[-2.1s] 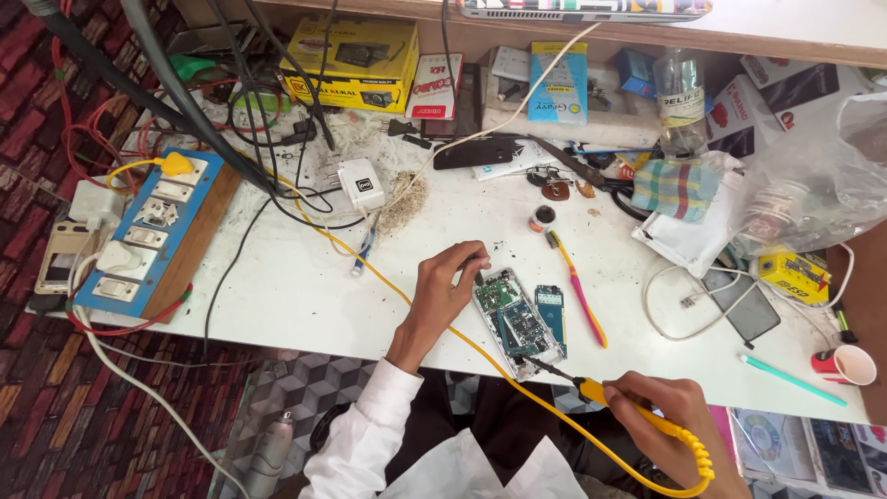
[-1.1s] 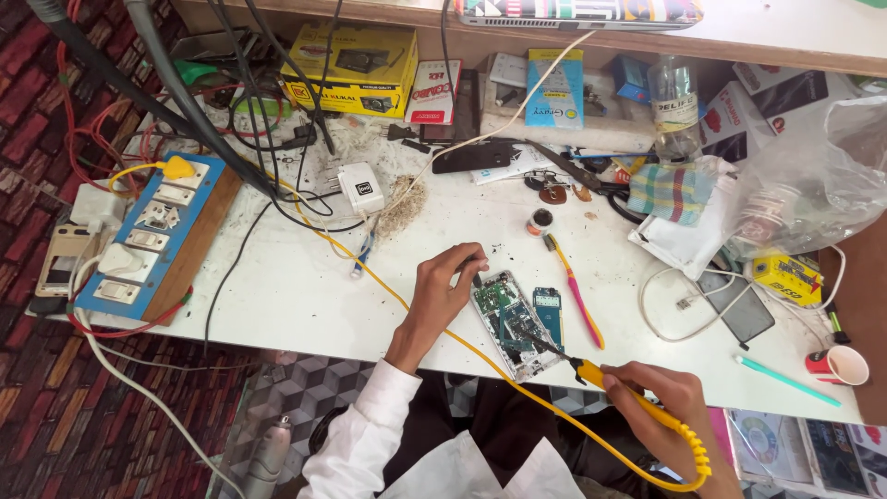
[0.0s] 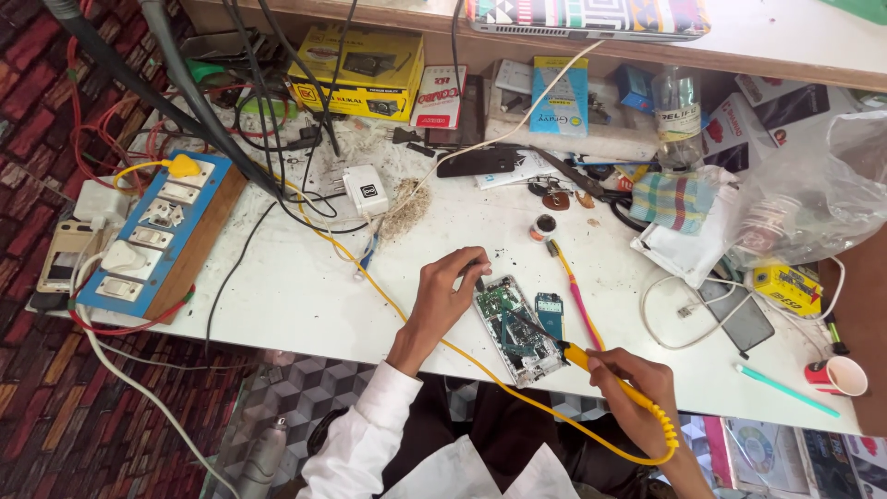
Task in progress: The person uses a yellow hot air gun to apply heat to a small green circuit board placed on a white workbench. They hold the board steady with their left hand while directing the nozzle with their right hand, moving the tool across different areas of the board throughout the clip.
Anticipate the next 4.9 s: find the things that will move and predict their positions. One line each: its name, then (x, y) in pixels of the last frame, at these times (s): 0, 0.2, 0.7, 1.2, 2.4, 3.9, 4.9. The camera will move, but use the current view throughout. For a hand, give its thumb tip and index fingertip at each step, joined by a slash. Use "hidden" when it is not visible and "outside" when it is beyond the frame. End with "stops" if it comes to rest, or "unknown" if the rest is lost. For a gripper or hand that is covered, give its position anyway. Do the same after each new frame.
yellow soldering iron: (578, 358) (574, 351) (579, 350) (582, 348) (553, 366) (586, 396) (587, 431)
right hand: (597, 365)/(589, 358) (591, 361)/(585, 352) (596, 358)/(590, 351) (600, 357)/(591, 351) (564, 378)/(563, 369) (608, 402)/(595, 399) (601, 434)/(601, 427)

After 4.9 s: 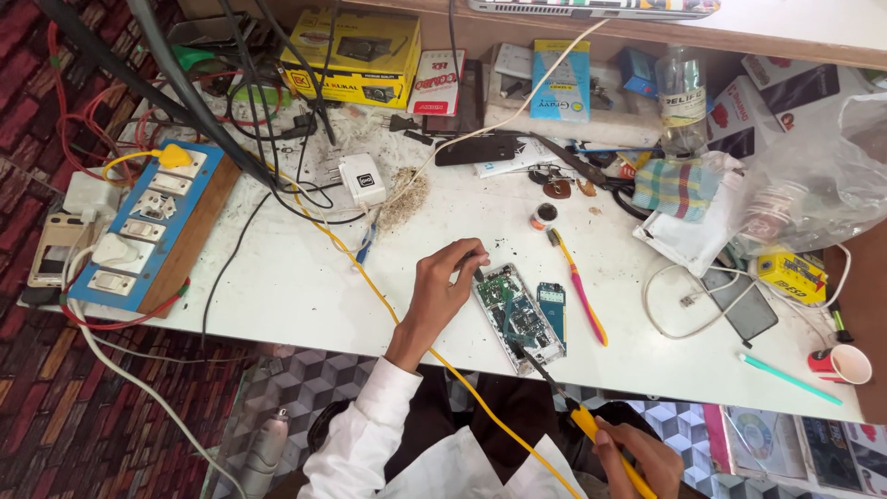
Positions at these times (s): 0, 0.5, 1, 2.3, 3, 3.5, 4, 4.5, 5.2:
yellow soldering iron: (586, 423) (575, 418) (580, 417) (565, 354) (558, 354) (562, 358) (558, 357) (563, 353) (567, 360)
right hand: (600, 426)/(601, 419) (585, 432)/(587, 424) (590, 427)/(593, 421) (576, 364)/(577, 352) (571, 367)/(569, 353) (578, 371)/(576, 359) (572, 368)/(570, 355) (580, 359)/(572, 353) (583, 367)/(576, 361)

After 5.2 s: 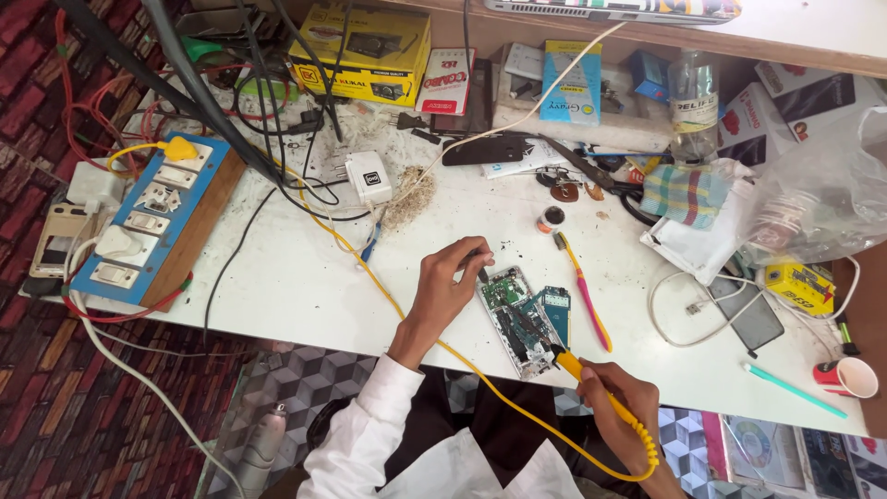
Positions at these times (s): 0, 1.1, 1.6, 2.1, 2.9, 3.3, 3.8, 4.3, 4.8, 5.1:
yellow soldering iron: (570, 365) (564, 366) (568, 364) (573, 360) (546, 377) (557, 378) (552, 374) (573, 359) (595, 396) (593, 404)
right hand: (586, 372)/(579, 365) (580, 374)/(572, 369) (588, 368)/(572, 368) (596, 366)/(579, 367) (550, 407)/(548, 381) (567, 397)/(567, 380) (563, 394)/(560, 376) (596, 368)/(579, 364) (617, 408)/(611, 397) (613, 413)/(608, 404)

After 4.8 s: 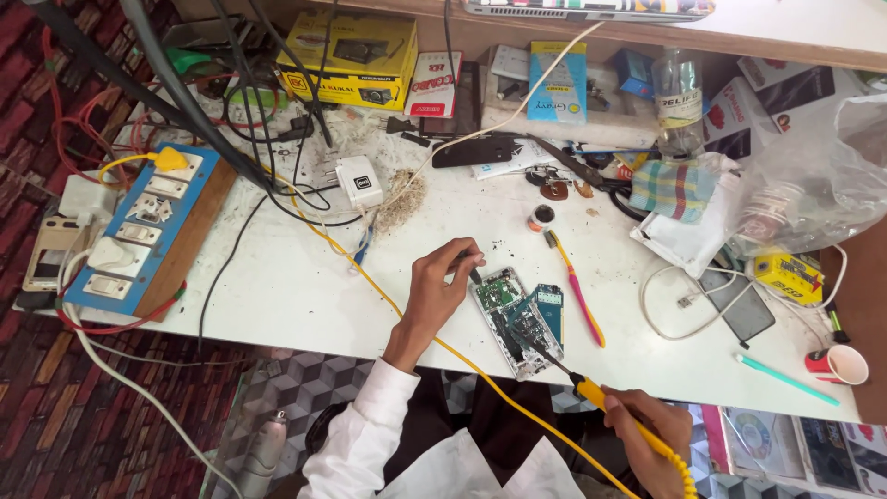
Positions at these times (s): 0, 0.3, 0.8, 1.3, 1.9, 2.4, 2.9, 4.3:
yellow soldering iron: (590, 392) (588, 400) (589, 399) (588, 393) (569, 365) (567, 361) (564, 353) (564, 345)
right hand: (612, 403)/(606, 393) (609, 408)/(604, 399) (608, 407)/(605, 395) (608, 403)/(607, 393) (580, 388)/(584, 372) (578, 376)/(581, 363) (577, 366)/(576, 353) (578, 361)/(577, 350)

